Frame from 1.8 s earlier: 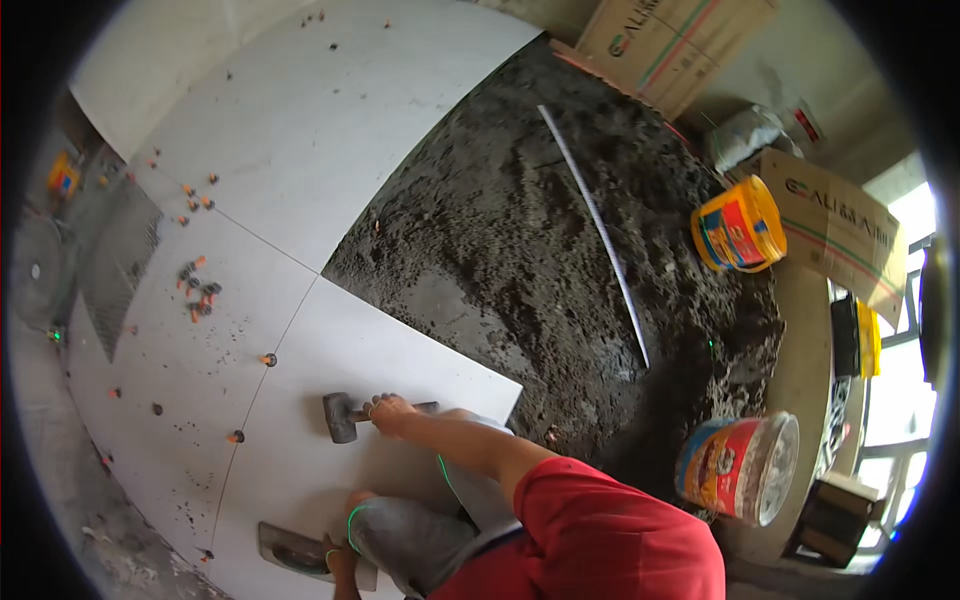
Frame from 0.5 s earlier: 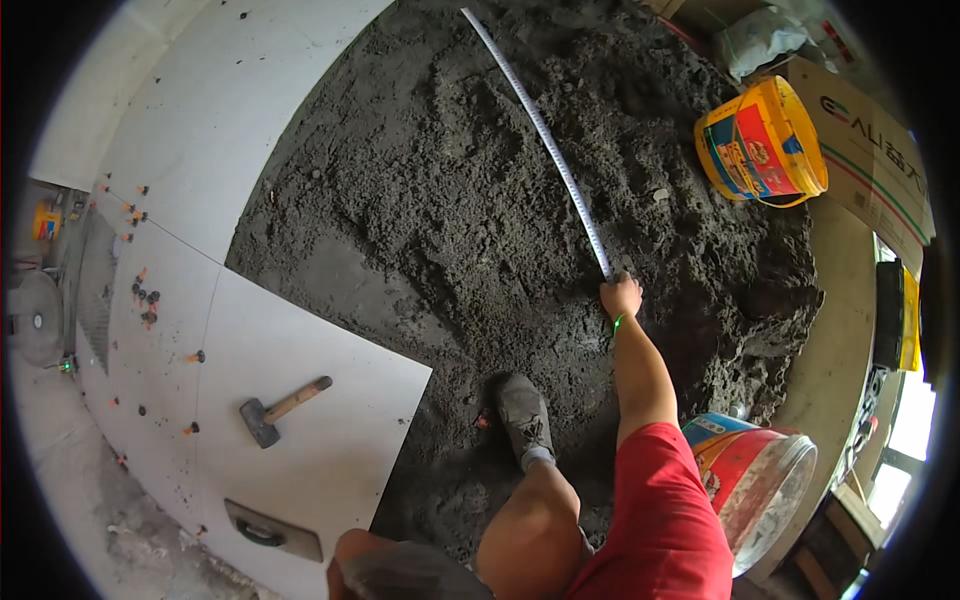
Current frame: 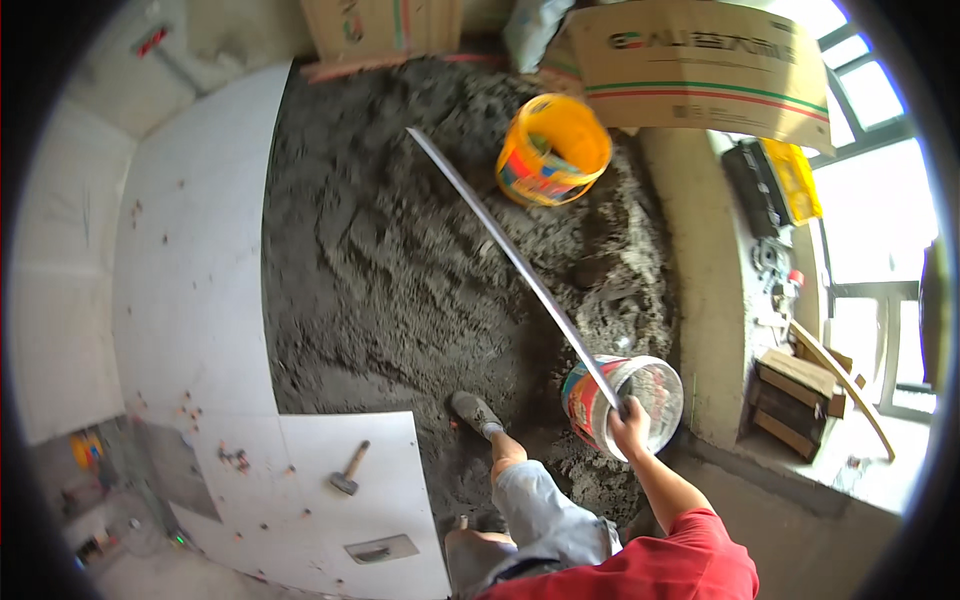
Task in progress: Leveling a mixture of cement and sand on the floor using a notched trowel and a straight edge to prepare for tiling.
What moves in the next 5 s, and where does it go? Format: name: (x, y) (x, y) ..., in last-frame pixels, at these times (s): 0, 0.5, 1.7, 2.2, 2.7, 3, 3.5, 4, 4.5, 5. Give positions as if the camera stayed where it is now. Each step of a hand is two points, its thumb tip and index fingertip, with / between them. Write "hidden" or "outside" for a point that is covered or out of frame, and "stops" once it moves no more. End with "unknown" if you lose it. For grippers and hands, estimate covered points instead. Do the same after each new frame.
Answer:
long metal straight edge: (525, 270) (699, 380) (662, 346) stops
teal plastic water ladle: hidden hidden (552, 143) (554, 131) (569, 153) (492, 307) (420, 303) (474, 263) (665, 349) (783, 261)
left hand: (432, 565)/(426, 563) (371, 529)/(375, 524) (518, 442)/(498, 452) (514, 433)/(491, 438) (487, 455)/(443, 445) (495, 483)/(456, 468) (499, 481)/(456, 465) (503, 482)/(459, 464) (446, 506)/(437, 499) (367, 541)/(366, 547)
right hand: (614, 414)/(621, 408) (694, 480)/(705, 480) (576, 164)/(581, 166) (586, 153)/(592, 160) (601, 215)/(604, 225) (538, 350)/(542, 357) (450, 333)/(456, 336) (487, 289)/(489, 292) (662, 412)/(657, 414) (757, 327)/(744, 324)

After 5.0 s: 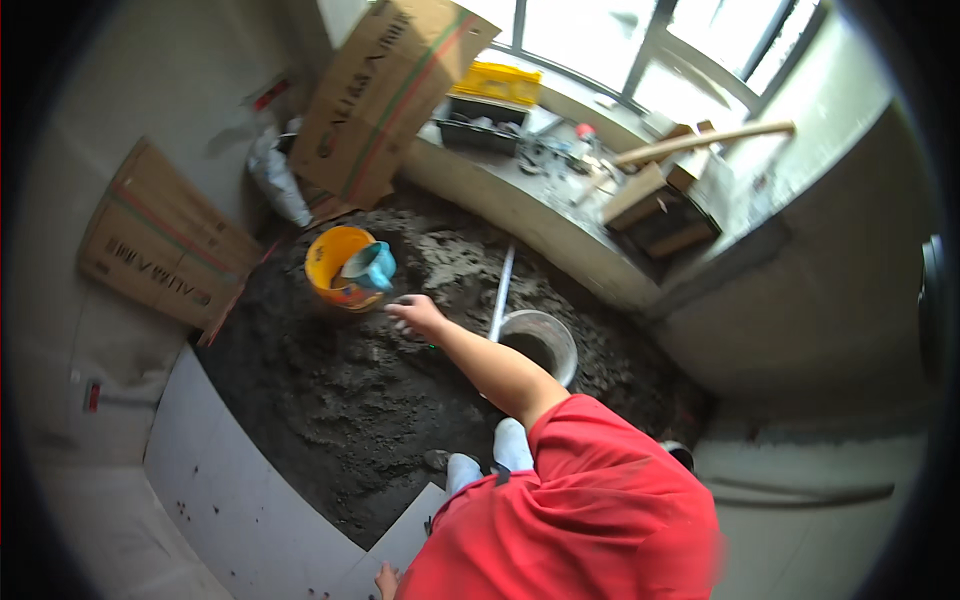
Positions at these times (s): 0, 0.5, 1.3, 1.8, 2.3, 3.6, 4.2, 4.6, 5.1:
teal plastic water ladle: (372, 268) (381, 303) stops
long-handled shovel: (780, 499) (780, 499) (772, 507) (755, 520) outside outside (450, 490) (413, 465) (387, 439)
left hand: (384, 558)/(392, 563) (414, 506)/(414, 511) (515, 572)/(496, 569) (519, 580)/(502, 576) (471, 550)/(463, 546) outside (553, 597)/outside (504, 562)/(504, 566) (482, 517)/(484, 515)
right hand: (392, 312)/(393, 315) (680, 506)/(678, 509) (802, 490)/(800, 492) (791, 515)/(794, 515) unknown

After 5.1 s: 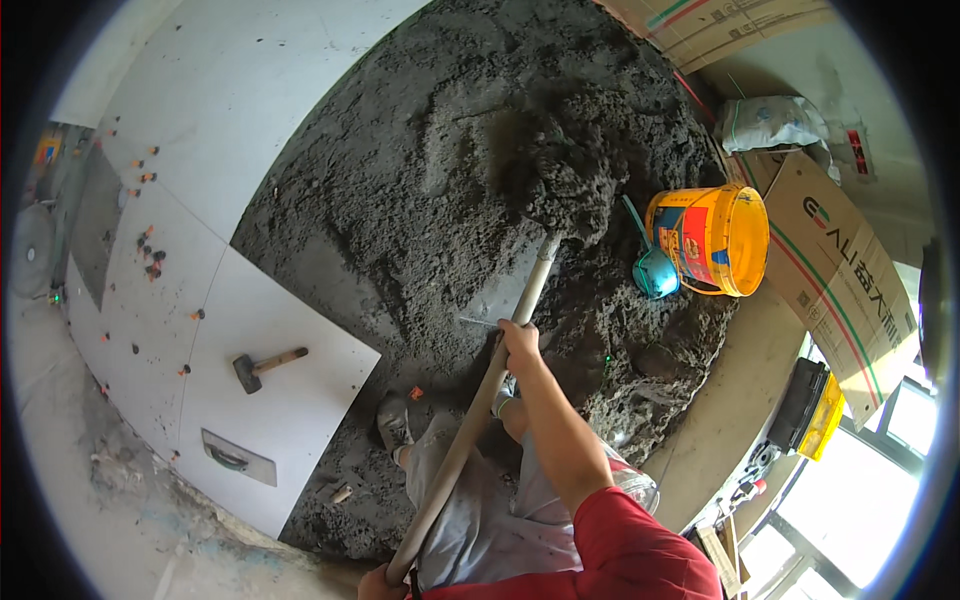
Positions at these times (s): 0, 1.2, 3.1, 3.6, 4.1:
long-handled shovel: (501, 360) (423, 422) (459, 423) (581, 227) (587, 237)
left hand: (409, 580)/(403, 566) outside outside (481, 473)/(461, 467) (498, 583)/(493, 578)
right hand: (500, 320)/(505, 325) (412, 415)/(416, 421) (434, 429)/(441, 435) (578, 184)/(584, 188) (574, 206)/(579, 215)

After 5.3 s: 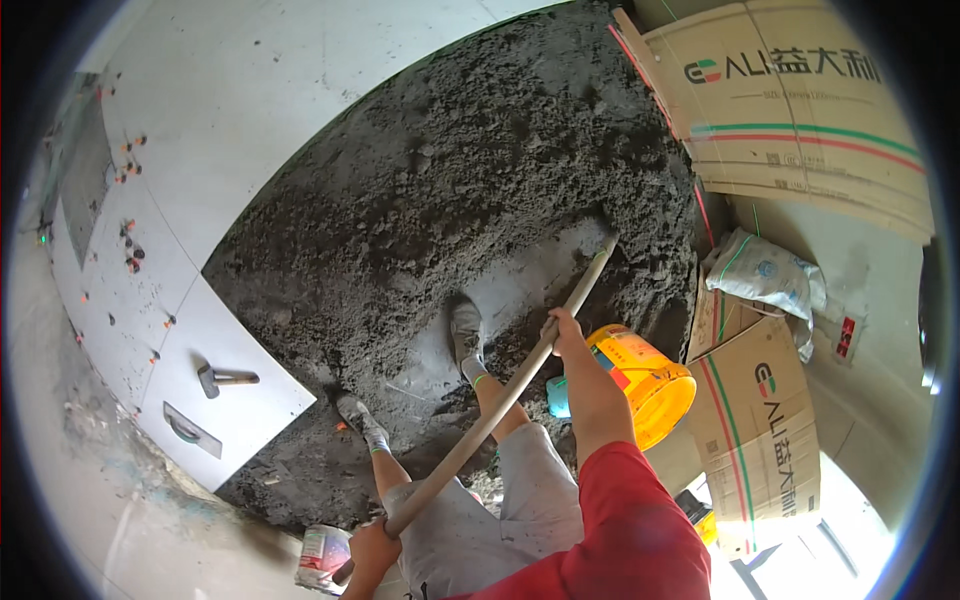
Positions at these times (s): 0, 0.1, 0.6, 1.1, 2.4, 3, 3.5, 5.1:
long-handled shovel: (525, 375) (509, 383) (504, 404) (397, 448) (378, 597) outside outside (282, 497)
left hand: (392, 535)/(387, 527) (386, 544)/(379, 538) outside outside outside unknown
right hand: (550, 307)/(554, 314) (533, 324)/(536, 329) (484, 402)/(488, 409) (373, 443)/(375, 450) (379, 519)/(383, 516) outside (387, 537)/(376, 535) (274, 506)/(274, 510)

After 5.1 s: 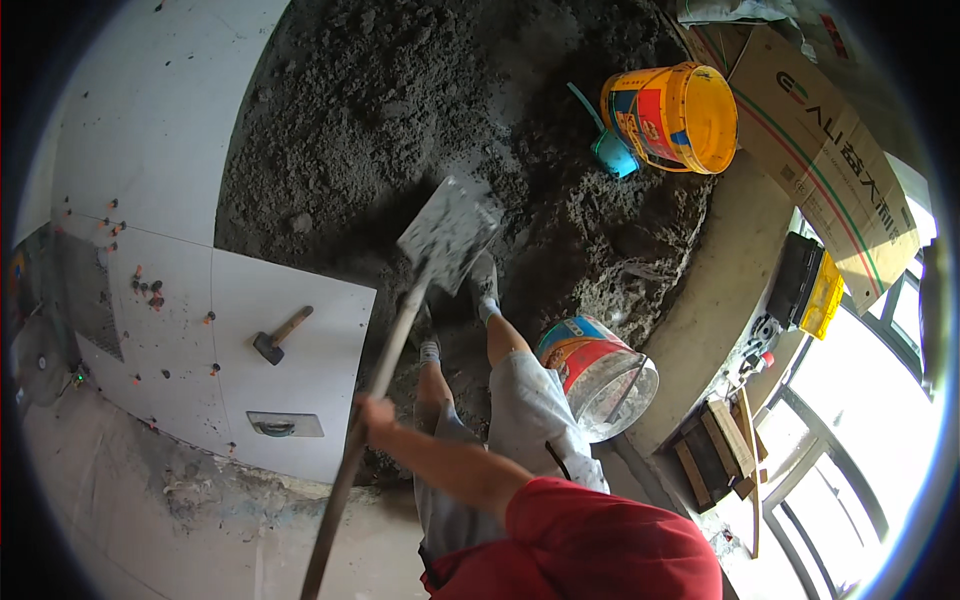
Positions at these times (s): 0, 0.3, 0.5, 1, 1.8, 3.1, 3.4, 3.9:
long-handled shovel: (384, 375) (449, 346) (452, 359) (469, 388) (429, 392) (448, 556) outside hidden
left hand: outside (302, 527)/(298, 525) (320, 510)/(316, 507) (393, 593)/(386, 586) outside outside outside (354, 599)/(339, 585)
right hand: (374, 385)/(375, 391) (453, 318)/(452, 323) (470, 314)/(470, 318) (453, 380)/(463, 380) (404, 409)/(401, 414) (428, 456)/(441, 448) outside unknown

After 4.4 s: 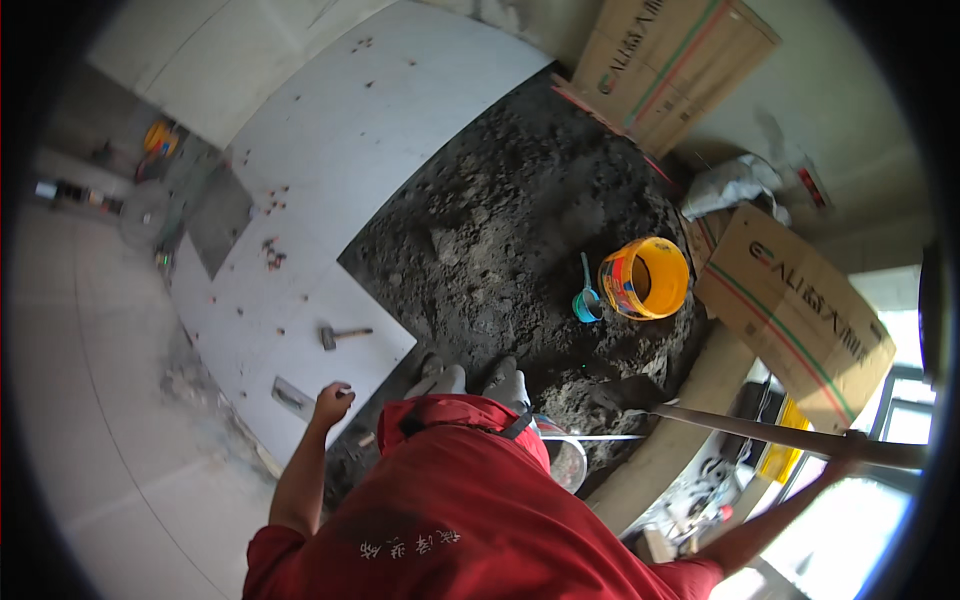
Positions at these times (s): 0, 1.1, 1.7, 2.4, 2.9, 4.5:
notched trowel with wooden handle: (367, 438) (367, 438) (367, 438) (367, 438) (375, 442) (371, 323)
left hand: (364, 402)/(362, 396) (316, 379)/(320, 379) (394, 419)/(402, 422) (458, 453)/(461, 457) (379, 446)/(383, 445) (389, 342)/(383, 345)
right hand: (878, 426)/(872, 420) (497, 218)/(500, 218) (437, 227)/(445, 222) (475, 309)/(488, 303) (451, 290)/(455, 286) (399, 299)/(398, 301)

